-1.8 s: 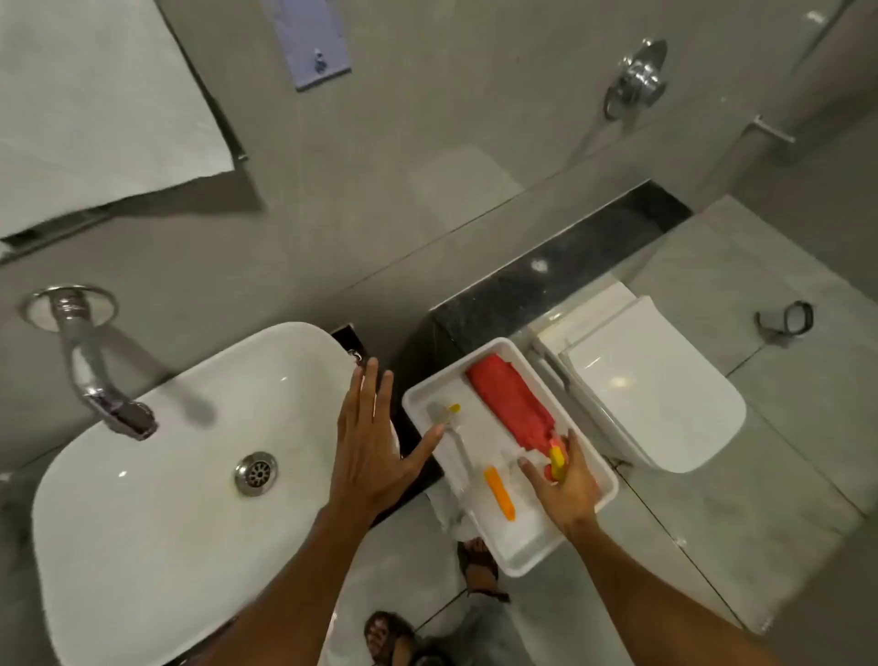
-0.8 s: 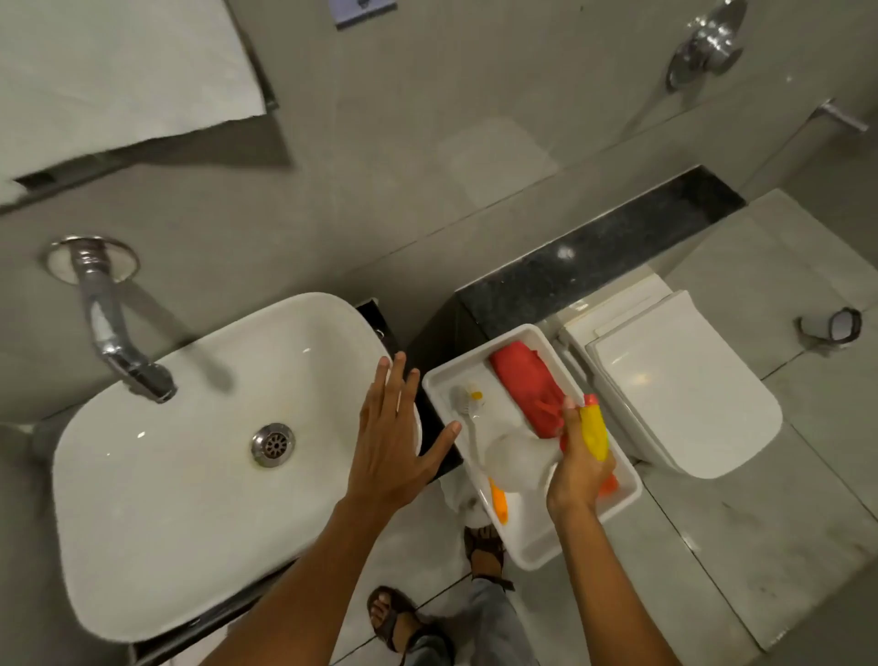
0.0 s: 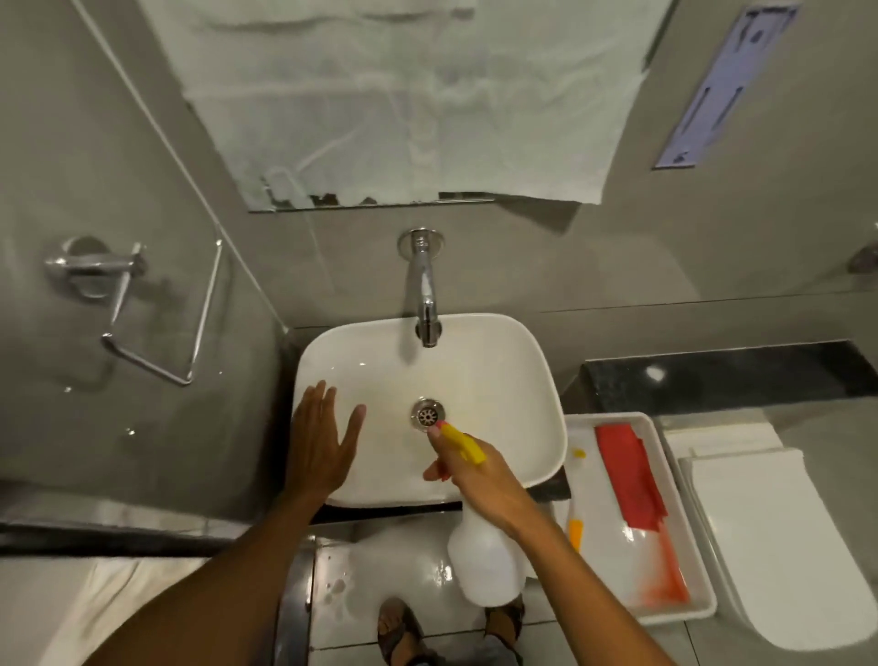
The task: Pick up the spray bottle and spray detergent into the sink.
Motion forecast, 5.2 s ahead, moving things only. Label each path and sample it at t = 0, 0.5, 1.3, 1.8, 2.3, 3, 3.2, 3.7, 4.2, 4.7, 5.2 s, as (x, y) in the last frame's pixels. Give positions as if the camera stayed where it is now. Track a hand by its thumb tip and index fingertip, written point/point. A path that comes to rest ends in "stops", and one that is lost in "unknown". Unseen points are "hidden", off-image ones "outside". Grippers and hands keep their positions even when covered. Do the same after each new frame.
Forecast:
translucent spray bottle with yellow and red nozzle: (480, 525) (435, 507) (482, 580) (400, 532) (469, 471) (440, 589) (400, 567) (445, 480) (627, 502) (661, 531) (658, 553)
left hand: (360, 409)/(332, 392) (331, 407)/(310, 388) (333, 410)/(317, 394) (331, 411)/(313, 394) (332, 410)/(314, 392) (333, 412)/(316, 399) (333, 413)/(316, 399) (331, 411)/(315, 395) (512, 422)/(485, 394) (596, 453)/(570, 397) (587, 446)/(566, 398)
right hand: (435, 429)/(426, 463) (408, 414)/(405, 448) (468, 470)/(458, 489) (368, 434)/(367, 442) (466, 389)/(457, 406) (421, 484)/(418, 484) (371, 458)/(368, 474) (457, 390)/(443, 408) (631, 442)/(639, 438) (656, 495)/(668, 490) (653, 526)/(664, 522)

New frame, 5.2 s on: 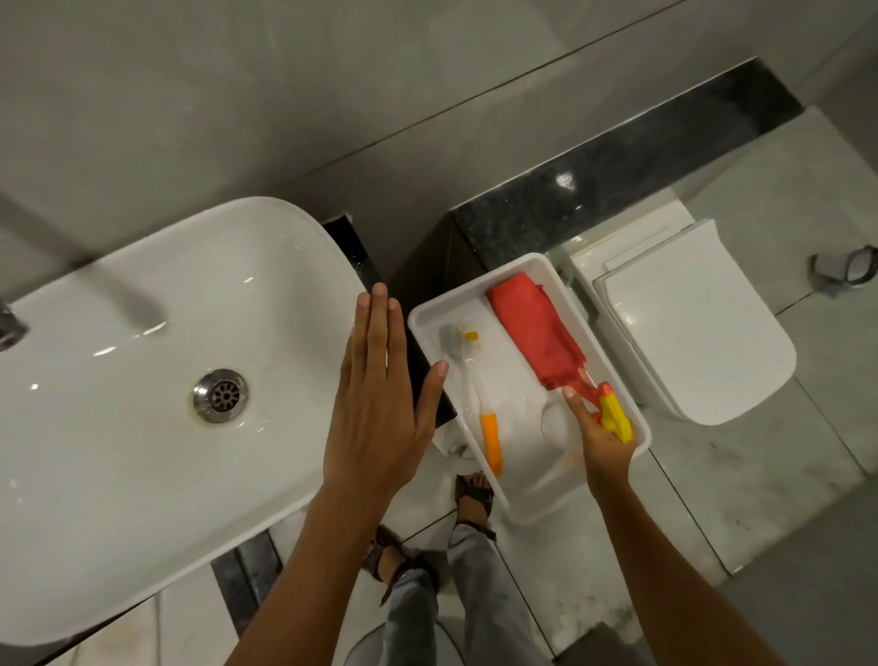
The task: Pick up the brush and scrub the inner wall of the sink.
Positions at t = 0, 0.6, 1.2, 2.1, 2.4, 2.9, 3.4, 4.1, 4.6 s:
scrub brush with orange handle: (480, 402) (479, 402) (504, 393) (187, 480) (192, 473) (317, 423) (177, 412) (150, 421) (259, 547)
left hand: (437, 363)/(386, 301) (443, 365)/(390, 300) (447, 371)/(388, 299) outside outside outside outside outside outside
right hand: (566, 397)/(579, 386) (479, 415)/(501, 414) (501, 400)/(499, 419) (134, 529)/(171, 513) (161, 523)/(175, 514) (278, 464)/(303, 446) (110, 459)/(164, 431) (81, 463)/(137, 444) (208, 587)/(232, 625)

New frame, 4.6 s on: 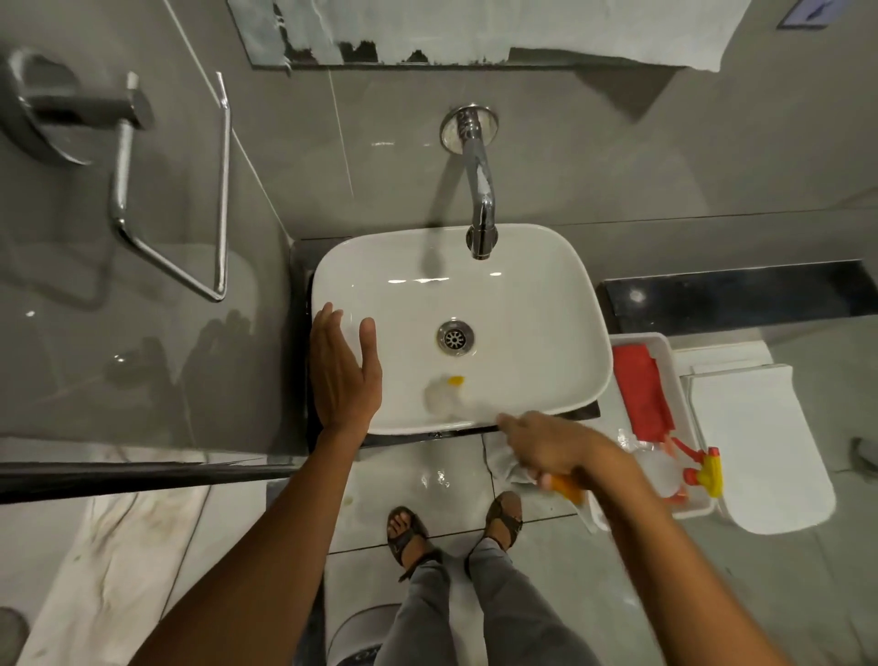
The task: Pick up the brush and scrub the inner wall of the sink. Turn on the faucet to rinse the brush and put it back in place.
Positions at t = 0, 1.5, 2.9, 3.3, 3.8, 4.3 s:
scrub brush with orange handle: (502, 431) (491, 359) (498, 353) (511, 369) (510, 373) (511, 356)
left hand: (363, 322)/(339, 310) (513, 225)/(457, 256) (490, 246)/(467, 253) (492, 243)/(470, 254) stops
right hand: (510, 428)/(512, 457) (486, 367)/(493, 383) (496, 356)/(501, 375) (516, 370)/(523, 395) (514, 377)/(517, 404) (521, 364)/(514, 388)

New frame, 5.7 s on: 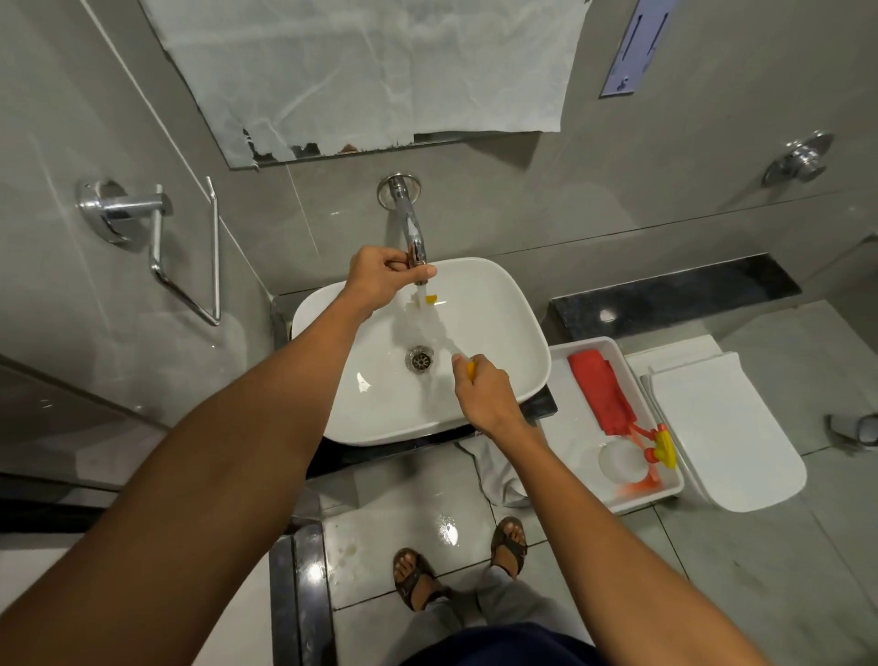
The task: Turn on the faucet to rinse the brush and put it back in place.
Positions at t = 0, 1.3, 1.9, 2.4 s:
scrub brush with orange handle: (454, 352) (577, 374) (587, 397) (567, 415)
left hand: (434, 274)/(418, 276) (559, 321)/(536, 313) (578, 344)/(546, 308) (571, 342)/(544, 311)
right hand: (460, 353)/(462, 378) (591, 384)/(587, 411) (595, 403)/(588, 419) (580, 420)/(575, 430)

